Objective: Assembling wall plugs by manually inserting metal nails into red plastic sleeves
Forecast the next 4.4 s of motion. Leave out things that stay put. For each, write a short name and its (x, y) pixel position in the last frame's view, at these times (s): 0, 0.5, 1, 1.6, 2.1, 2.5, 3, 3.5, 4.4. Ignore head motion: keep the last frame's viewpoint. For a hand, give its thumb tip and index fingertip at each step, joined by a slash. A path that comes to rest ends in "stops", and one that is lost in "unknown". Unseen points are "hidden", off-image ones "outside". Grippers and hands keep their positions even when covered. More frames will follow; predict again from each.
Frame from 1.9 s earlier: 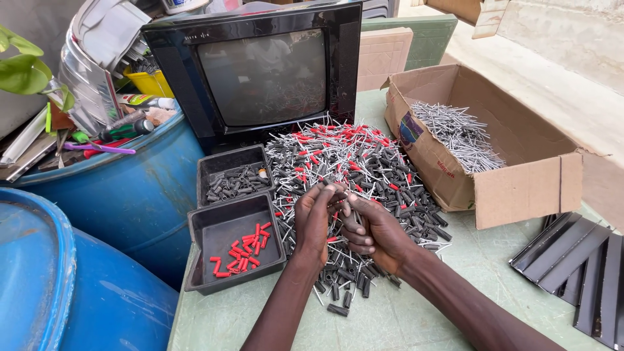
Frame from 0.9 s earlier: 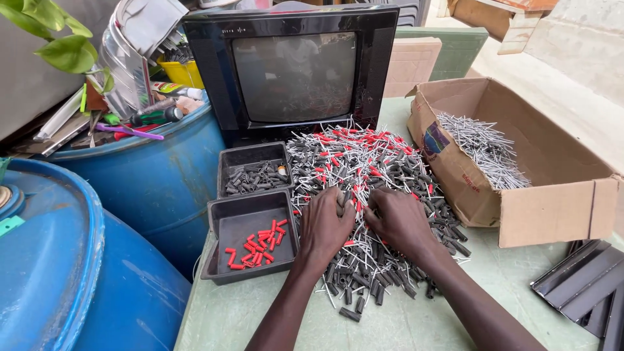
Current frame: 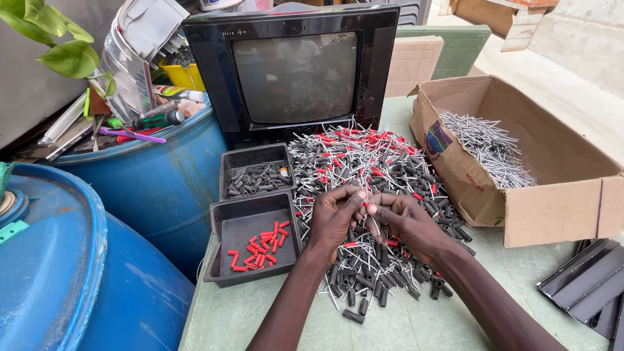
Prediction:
silver metal nail: (373, 220) (361, 207) (355, 200) (320, 192) (530, 109) hidden hidden hidden hidden
red plastic sleeve: (367, 205) (369, 220) (368, 229) (395, 202) hidden hidden hidden hidden hidden
nail with red sleeve: hidden hidden hidden hidden hidden hidden hidden (385, 209) (364, 205)
left hand: (365, 194)/(369, 196) (355, 187)/(358, 189) (337, 176)/(343, 178) (321, 167)/(331, 166) (524, 118)/(534, 111) (380, 158)/(392, 147) (350, 197)/(362, 193) (370, 212)/(375, 201) (363, 198)/(368, 197)
right hand: (364, 208)/(361, 214) (362, 212)/(351, 220) (366, 222)/(354, 231) (393, 197)/(384, 199) (402, 188)/(394, 198) (400, 188)/(404, 198) (397, 206)/(399, 204) (396, 212)/(391, 207) (363, 210)/(371, 230)

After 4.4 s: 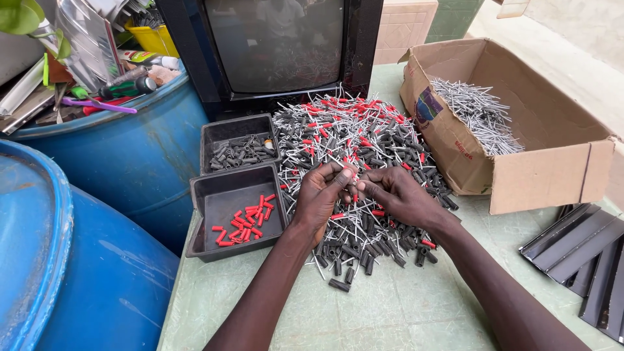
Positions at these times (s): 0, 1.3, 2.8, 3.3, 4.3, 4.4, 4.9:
left hand: (353, 171)/(358, 169) (329, 158)/(342, 163) (349, 174)/(356, 180) (347, 175)/(353, 179) (328, 171)/(338, 171) (339, 174)/(344, 176) (354, 177)/(364, 175)
right hand: (352, 183)/(360, 203) (374, 163)/(369, 165) (379, 171)/(372, 174) (386, 155)/(390, 155) (364, 197)/(361, 190) (366, 187)/(362, 180) (368, 174)/(363, 168)

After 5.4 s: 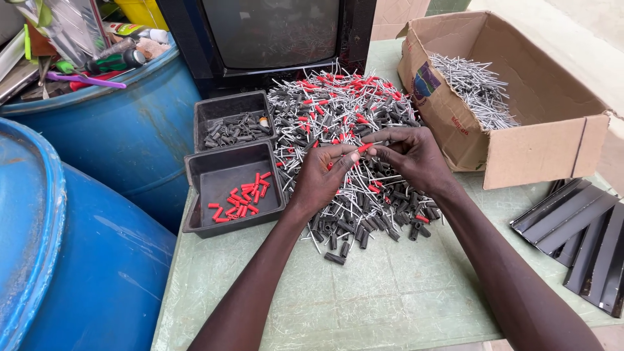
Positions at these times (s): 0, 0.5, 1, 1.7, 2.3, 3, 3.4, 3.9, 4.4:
nail with red sleeve: hidden hidden hidden hidden hidden (337, 193) (348, 180) (357, 167) (359, 171)
left hand: (355, 154)/(367, 153) (359, 154)/(366, 157) (351, 154)/(357, 158) (344, 146)/(349, 150) (324, 149)/(333, 147) (328, 195)/(341, 190) (341, 188)/(343, 179) (360, 170)/(361, 165) (361, 177)/(362, 173)
right hand: (365, 150)/(359, 139) (362, 149)/(357, 147) (381, 142)/(377, 144) (370, 146)/(366, 148) (377, 190)/(376, 184) (403, 122)/(393, 137) (374, 147)/(375, 155) (364, 155)/(360, 155) (358, 160)/(354, 157)

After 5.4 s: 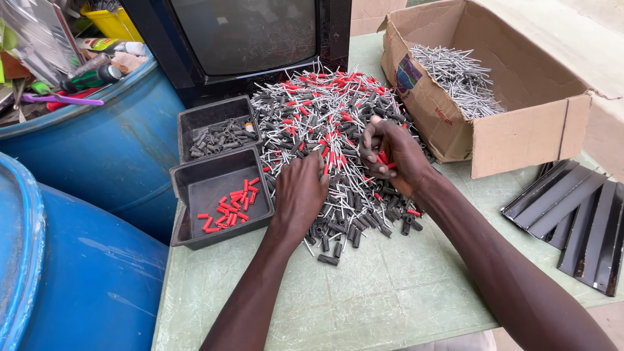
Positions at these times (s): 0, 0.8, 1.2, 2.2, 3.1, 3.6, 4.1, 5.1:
left hand: (327, 180)/(322, 174) (348, 167)/(354, 167) (342, 161)/(347, 160) (329, 148)/(329, 147) (280, 134)/(286, 137) (303, 151)/(312, 145) (309, 144)/(318, 153) (348, 159)/(352, 164)
right hand: (370, 118)/(363, 141) (348, 142)/(346, 146) (345, 151)/(331, 148) (338, 161)/(347, 178) (335, 161)/(332, 168) (339, 162)/(328, 156) (339, 143)/(335, 137) (346, 138)/(348, 145)

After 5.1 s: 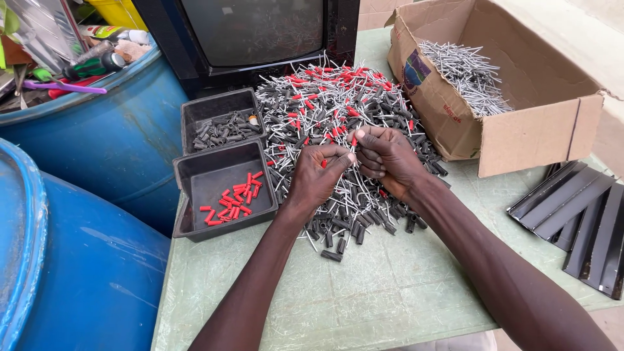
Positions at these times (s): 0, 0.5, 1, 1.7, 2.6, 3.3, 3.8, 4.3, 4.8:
handful of red plastic sleeves: hidden hidden hidden (409, 137) (352, 173) (358, 127) (226, 201) (226, 201) hidden
left hand: (355, 155)/(360, 160) (355, 150)/(359, 154) (355, 153)/(359, 157) (360, 170)/(365, 172) (300, 130)/(332, 122) (315, 142)/(334, 128) (326, 151)/(333, 133) (299, 142)/(296, 118) (329, 166)/(343, 154)
right hand: (353, 134)/(355, 140) (355, 123)/(351, 135) (350, 133)/(355, 142) (396, 106)/(389, 115) (318, 166)/(326, 152) (349, 89)/(344, 113) (203, 189)/(196, 173) (358, 130)/(350, 123) (360, 154)/(349, 154)

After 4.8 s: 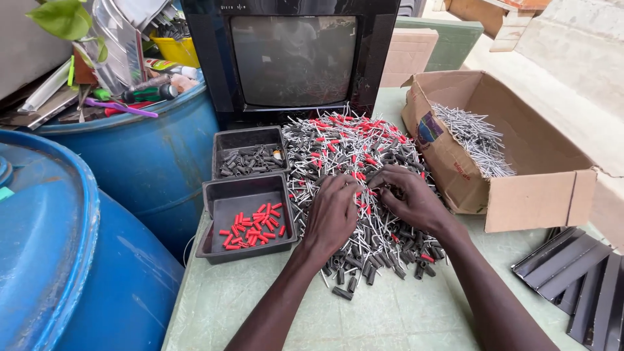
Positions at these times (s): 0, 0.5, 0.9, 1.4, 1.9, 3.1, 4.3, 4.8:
left hand: (348, 201)/(362, 192) (348, 208)/(349, 207) (350, 201)/(354, 203) (343, 189)/(340, 194) (345, 196)/(346, 195) (348, 195)/(357, 192) (356, 179)/(362, 181) (318, 161)/(328, 166)
right hand: (379, 193)/(369, 192) (377, 212)/(371, 199) (372, 206)/(368, 198) (390, 179)/(388, 180) (387, 169)/(375, 183) (384, 185)/(370, 186) (357, 187)/(359, 199) (368, 201)/(376, 219)

